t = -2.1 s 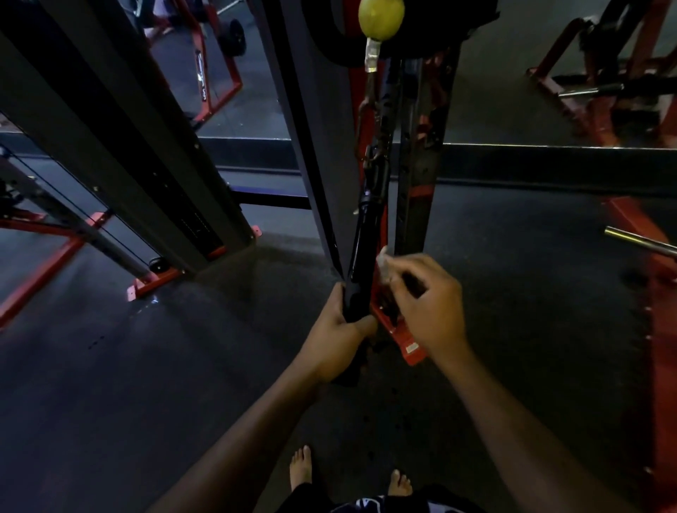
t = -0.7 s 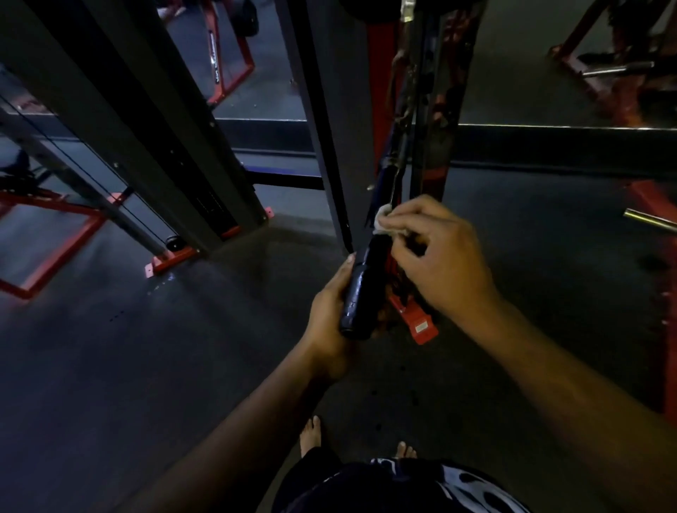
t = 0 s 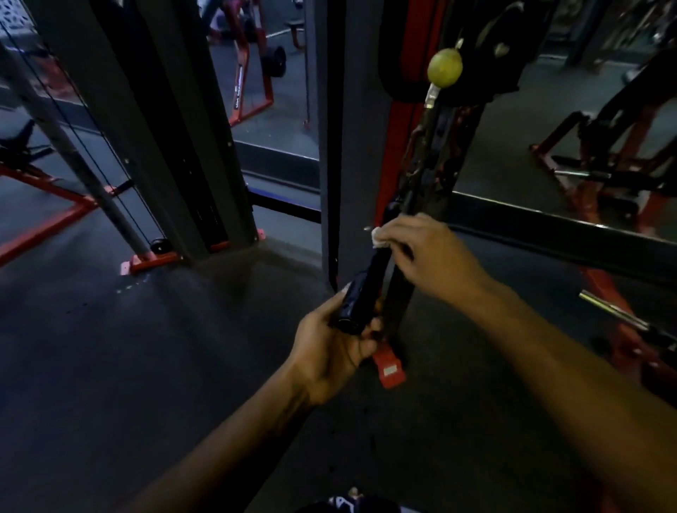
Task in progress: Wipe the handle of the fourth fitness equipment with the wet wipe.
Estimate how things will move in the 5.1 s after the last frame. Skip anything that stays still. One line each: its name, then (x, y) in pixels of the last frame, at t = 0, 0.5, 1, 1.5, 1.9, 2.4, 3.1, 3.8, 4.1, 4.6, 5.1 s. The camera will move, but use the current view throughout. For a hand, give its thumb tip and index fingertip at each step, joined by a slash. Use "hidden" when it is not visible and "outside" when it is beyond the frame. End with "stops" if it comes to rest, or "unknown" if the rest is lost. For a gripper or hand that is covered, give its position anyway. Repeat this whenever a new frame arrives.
white wet wipe: (378, 237) (336, 321) (338, 336) (339, 351) (360, 343) (385, 332) (450, 232) (439, 289) (443, 315) (441, 246) (420, 255)
black straight bar cable handle: (399, 203) (390, 213) (402, 204) (395, 218) (405, 196) (407, 201) (436, 194) (423, 181) (443, 186) (443, 190) (437, 191)
left hand: (350, 293)/(379, 291) (344, 336)/(362, 311) (356, 344)/(359, 309) (365, 358)/(319, 310) (368, 355)/(322, 308) (398, 366)/(351, 301) (388, 339)/(402, 283) (439, 344)/(424, 268) (456, 331)/(431, 269) (443, 283)/(424, 277) (419, 274)/(439, 282)
right hand: (394, 247)/(377, 240) (358, 343)/(337, 326) (393, 240)/(380, 242) (359, 370)/(339, 361) (407, 216)/(399, 217) (399, 350)/(383, 343) (453, 236)/(452, 220) (446, 310)/(442, 292) (451, 336)/(449, 317) (448, 250)/(445, 237) (427, 271)/(421, 255)

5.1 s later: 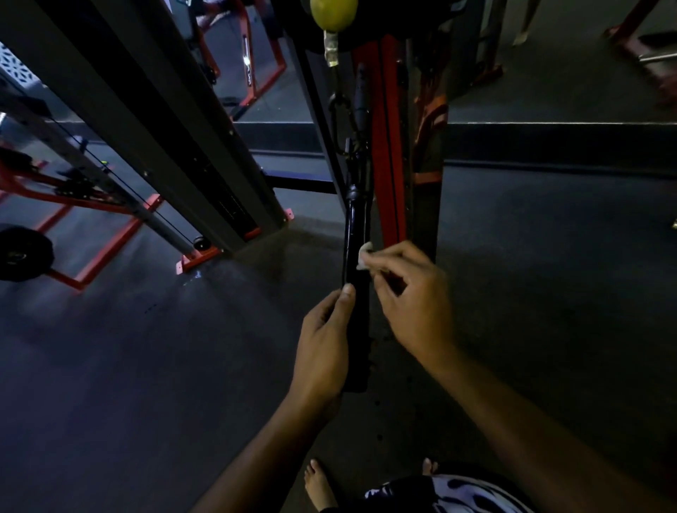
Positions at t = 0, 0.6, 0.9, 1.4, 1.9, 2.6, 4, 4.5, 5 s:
white wet wipe: (364, 256) (383, 363) (408, 219) (375, 337) (391, 337) (391, 294) (369, 211) hidden hidden
black straight bar cable handle: (360, 178) (375, 186) (384, 179) (370, 178) (380, 176) (366, 170) (343, 174) (360, 173) (368, 172)
left hand: (351, 288)/(380, 293) (380, 312)/(374, 308) (383, 301)/(395, 306) (357, 286)/(389, 311) (377, 291)/(388, 306) (363, 276)/(391, 291) (370, 275)/(393, 273) (362, 281)/(376, 289) (347, 289)/(363, 289)
right hand: (374, 275)/(366, 256) (391, 380)/(382, 360) (409, 222)/(408, 208) (384, 362)/(376, 341) (397, 346)/(393, 330) (393, 300)/(391, 288) (376, 222)/(367, 210) (379, 226)/(375, 218) (380, 247)/(375, 239)

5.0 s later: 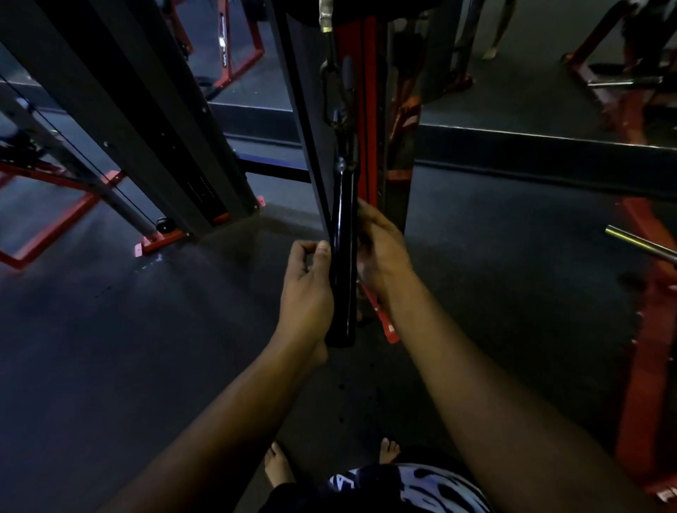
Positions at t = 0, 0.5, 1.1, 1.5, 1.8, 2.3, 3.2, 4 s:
white wet wipe: hidden hidden (422, 384) (332, 436) (250, 374) (155, 282) (230, 149) (242, 138)
black straight bar cable handle: (346, 148) (356, 154) (361, 162) (373, 160) (368, 170) stops
left hand: (323, 245)/(337, 248) (332, 256)/(348, 258) (406, 250)/(395, 239) (360, 299)/(373, 285) (245, 370)/(274, 353) (159, 296)/(167, 287) (234, 152)/(230, 142) (247, 134)/(257, 113)
right hand: (354, 216)/(349, 210) (367, 262)/(363, 251) (414, 393)/(415, 357) (332, 454)/(333, 427) (254, 388)/(258, 370) (162, 297)/(154, 283) (225, 157)/(237, 134) (247, 128)/(255, 128)

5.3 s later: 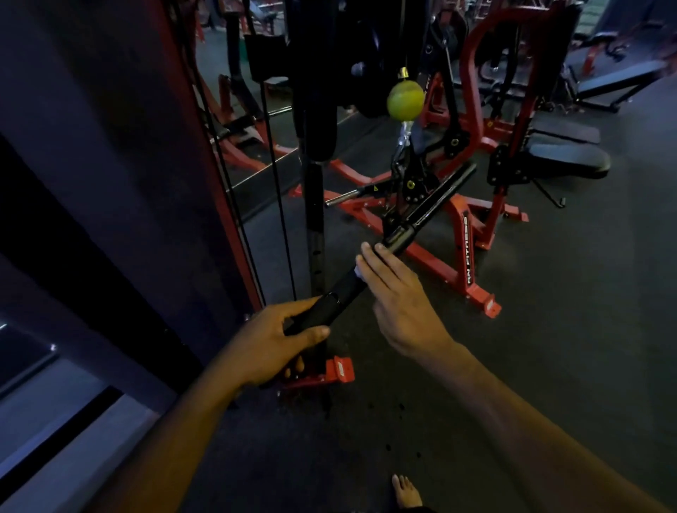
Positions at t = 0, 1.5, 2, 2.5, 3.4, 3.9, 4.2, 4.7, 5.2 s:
white wet wipe: (359, 271) (322, 283) (324, 282) (339, 280) (340, 282) (361, 262) (334, 281) (363, 256) (364, 253)
black straight bar cable handle: (397, 239) (371, 240) (374, 239) (381, 238) (384, 245) (386, 241) (377, 240) (393, 240) (394, 235)
left hand: (326, 331)/(330, 293) (307, 350)/(298, 299) (308, 360)/(299, 303) (315, 363)/(307, 317) (303, 354)/(308, 329) (301, 341)/(316, 334) (300, 350)/(295, 329) (285, 344)/(289, 316) (298, 328)/(314, 350)
right hand: (376, 293)/(360, 258) (334, 286)/(317, 267) (341, 288)/(318, 273) (360, 289)/(332, 273) (362, 295)/(332, 271) (377, 279)/(357, 252) (354, 298)/(325, 273) (375, 270)/(356, 244) (384, 269)/(365, 240)

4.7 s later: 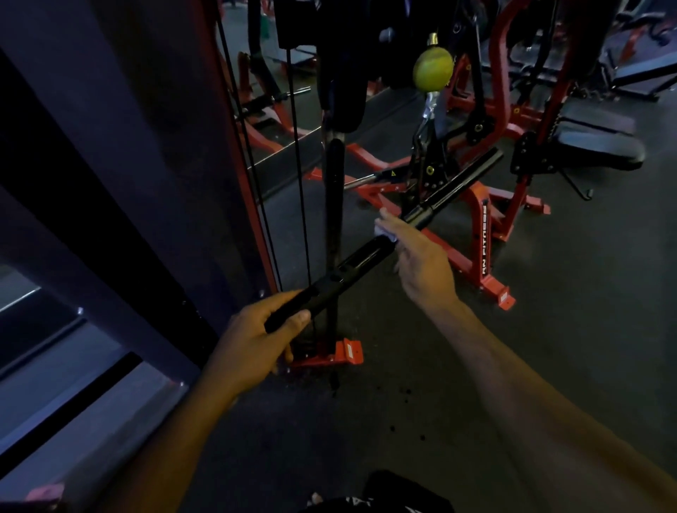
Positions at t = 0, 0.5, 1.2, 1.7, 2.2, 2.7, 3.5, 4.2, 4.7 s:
white wet wipe: (384, 233) (385, 230) (361, 254) (357, 256) (327, 301) (299, 334) (408, 228) (352, 303) (457, 238)
black straight bar cable handle: (416, 218) (424, 212) (408, 222) (402, 223) (404, 225) (408, 223) (434, 212) (446, 211) (466, 211)
left hand: (305, 313)/(310, 287) (319, 298)/(334, 319) (292, 301)/(313, 326) (306, 315)/(319, 333) (291, 378)/(308, 325) (290, 361)/(314, 340) (302, 351)/(312, 318) (326, 347)/(345, 317) (339, 336)/(352, 321)
right hand: (396, 248)/(378, 221) (404, 247)/(387, 217) (382, 264)/(355, 239) (377, 267)/(351, 242) (352, 309)/(317, 287) (320, 341)/(291, 318) (414, 239)/(411, 222) (353, 325)/(344, 304) (463, 253)/(464, 235)

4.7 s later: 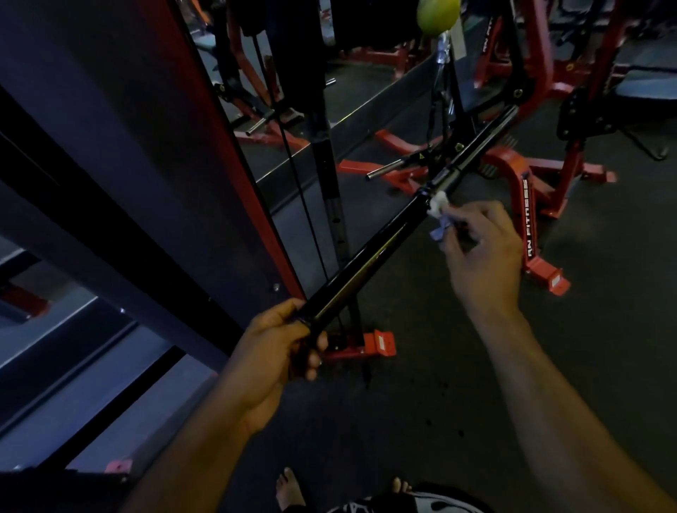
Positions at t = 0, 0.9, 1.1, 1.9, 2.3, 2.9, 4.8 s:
white wet wipe: (439, 214) (327, 313) (418, 213) (310, 305) (426, 206) (342, 315) (409, 181)
black straight bar cable handle: (442, 182) (440, 180) (440, 174) (453, 182) (439, 175) (445, 175) (425, 163)
left hand: (309, 326)/(324, 310) (317, 320)/(337, 321) (310, 301)/(325, 283) (312, 304)/(325, 304) (319, 327)/(335, 313) (330, 323)/(348, 314) (295, 279)/(302, 275)
right hand: (446, 230)/(447, 211) (334, 317)/(322, 300) (416, 225)/(417, 189) (317, 317)/(304, 299) (431, 209)/(431, 195) (349, 329)/(342, 315) (414, 182)/(400, 183)

